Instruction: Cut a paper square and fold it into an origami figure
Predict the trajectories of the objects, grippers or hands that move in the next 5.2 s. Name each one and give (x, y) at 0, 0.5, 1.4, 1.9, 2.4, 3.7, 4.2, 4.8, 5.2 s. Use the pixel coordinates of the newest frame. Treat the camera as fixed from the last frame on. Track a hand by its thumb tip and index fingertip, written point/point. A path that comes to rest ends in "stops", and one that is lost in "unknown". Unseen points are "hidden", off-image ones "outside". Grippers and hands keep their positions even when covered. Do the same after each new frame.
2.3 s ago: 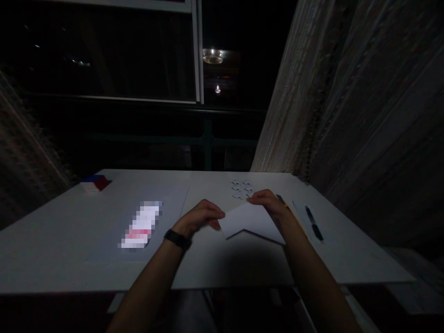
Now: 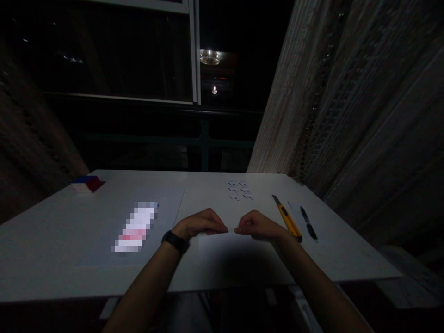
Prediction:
white folded paper sheet: (228, 248) (240, 241) (227, 233) (221, 229) hidden (208, 239) (214, 242) (223, 242) (224, 241)
yellow utility knife: (288, 219) (288, 219) (288, 219) (284, 211) (260, 222) (241, 242) (239, 241) (251, 236) (254, 241)
right hand: (237, 232)/(242, 236) (251, 221)/(256, 225) (267, 207)/(270, 215) (281, 212)/(286, 210) (264, 230)/(263, 219) (252, 247)/(247, 241) (249, 246)/(244, 241) (259, 241)/(254, 235) (265, 246)/(259, 241)

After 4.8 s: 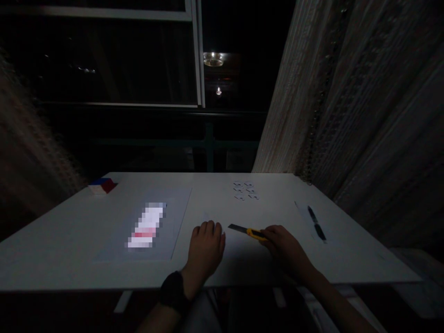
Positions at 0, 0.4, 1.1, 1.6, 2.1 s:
left hand: (224, 236)/(221, 230) (225, 234)/(220, 234) (226, 223)/(218, 230) (228, 220)/(220, 225) (235, 243)/(245, 230)

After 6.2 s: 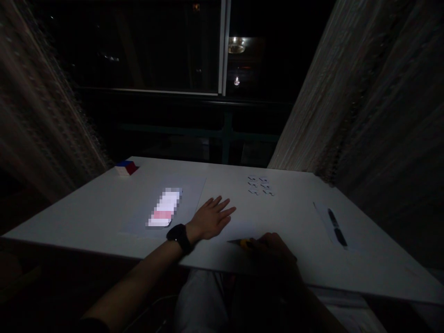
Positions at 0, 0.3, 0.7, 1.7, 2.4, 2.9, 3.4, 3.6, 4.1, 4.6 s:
yellow utility knife: (248, 244) (247, 244) (244, 245) (259, 235) (331, 213) (326, 214) (350, 203) (345, 211) (344, 210) (346, 207)
black pen: (337, 228) (337, 228) (337, 228) (337, 228) hidden hidden hidden (338, 212) (335, 211) (335, 210)
right hand: (253, 252)/(250, 243) (251, 250)/(247, 243) (247, 254)/(245, 244) (266, 245)/(262, 238) (325, 211)/(334, 218) (320, 215)/(330, 219) (344, 208)/(350, 213) (334, 217)/(350, 217) (343, 219)/(347, 217) (340, 215)/(349, 215)

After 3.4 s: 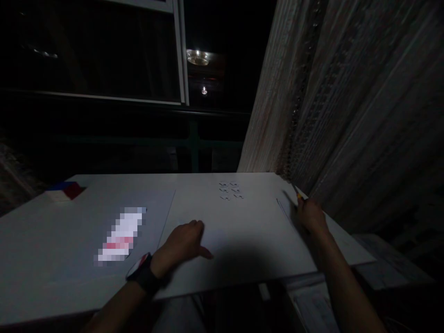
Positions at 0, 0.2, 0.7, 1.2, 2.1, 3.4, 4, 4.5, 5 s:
white folded paper sheet: (203, 239) (203, 239) (203, 239) (203, 239) (203, 239) (203, 239) (204, 243) (206, 244) (218, 242)
yellow utility knife: (300, 197) (298, 204) (297, 204) (298, 201) (303, 203) (292, 219) stops
black pen: hidden (294, 206) (292, 205) (291, 205) (297, 202) (300, 217) stops
white paper offcut strip: (221, 242) (221, 242) (221, 242) (223, 238) (298, 218) stops
left hand: (210, 259)/(203, 235) (211, 259)/(203, 240) (211, 259)/(210, 233) (215, 252)/(217, 230) (301, 205)/(297, 213) (211, 239)/(213, 221) (205, 246)/(205, 226) (192, 227)/(190, 236) (198, 229)/(195, 240)
right hand: (297, 201)/(303, 205) (292, 210)/(303, 209) (298, 211)/(301, 209) (295, 208)/(302, 207) (299, 206)/(304, 203) (259, 208)/(262, 206) (210, 240)/(217, 234) (222, 230)/(225, 230) (241, 222)/(244, 225)

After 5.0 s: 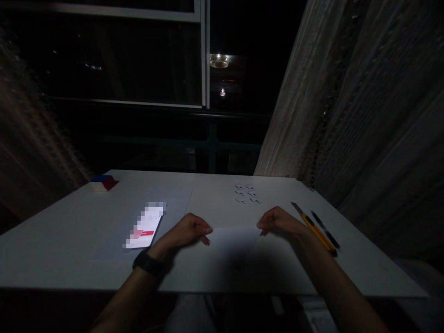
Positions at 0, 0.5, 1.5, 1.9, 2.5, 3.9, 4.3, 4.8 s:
white folded paper sheet: (234, 244) (232, 242) (228, 205) (231, 204) (232, 210) (239, 212) (237, 209) (230, 209)
left hand: (215, 230)/(211, 239) (232, 217)/(228, 223) (226, 209)/(214, 193) (235, 222)/(223, 197) (217, 202)/(218, 198) (219, 207)/(220, 203) (222, 208)/(220, 201) (223, 209)/(223, 205)
right hand: (258, 227)/(260, 230) (255, 228)/(256, 229) (236, 206)/(237, 213) (236, 206)/(240, 213) (244, 210)/(246, 210) (255, 205)/(254, 201) (256, 207)/(254, 202) (241, 210)/(239, 194)

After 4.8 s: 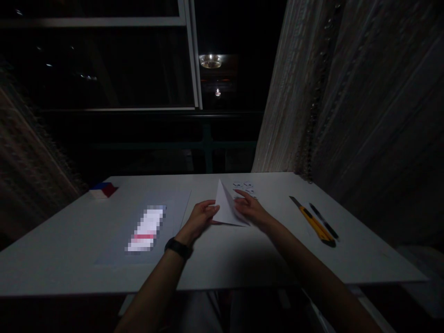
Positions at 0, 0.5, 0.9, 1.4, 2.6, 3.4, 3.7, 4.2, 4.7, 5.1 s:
white folded paper sheet: (226, 206) (230, 207) (227, 206) (228, 197) (241, 235) (233, 245) (230, 235) (235, 234) (233, 231) (233, 228)
left hand: (220, 208)/(220, 204) (220, 206)/(219, 201) (213, 202)/(213, 198) (216, 204)/(216, 201) (220, 209)/(219, 209) (225, 218)/(224, 218) (221, 210)/(220, 210) (218, 209)/(216, 209) stops
right hand: (237, 207)/(236, 191) (233, 204)/(240, 211) (238, 203)/(238, 189) (237, 205)/(234, 202) (242, 236)/(230, 229) (233, 242)/(221, 236) (239, 241)/(232, 238) (258, 245)/(246, 243) (266, 226)/(245, 236) (269, 218)/(244, 230)

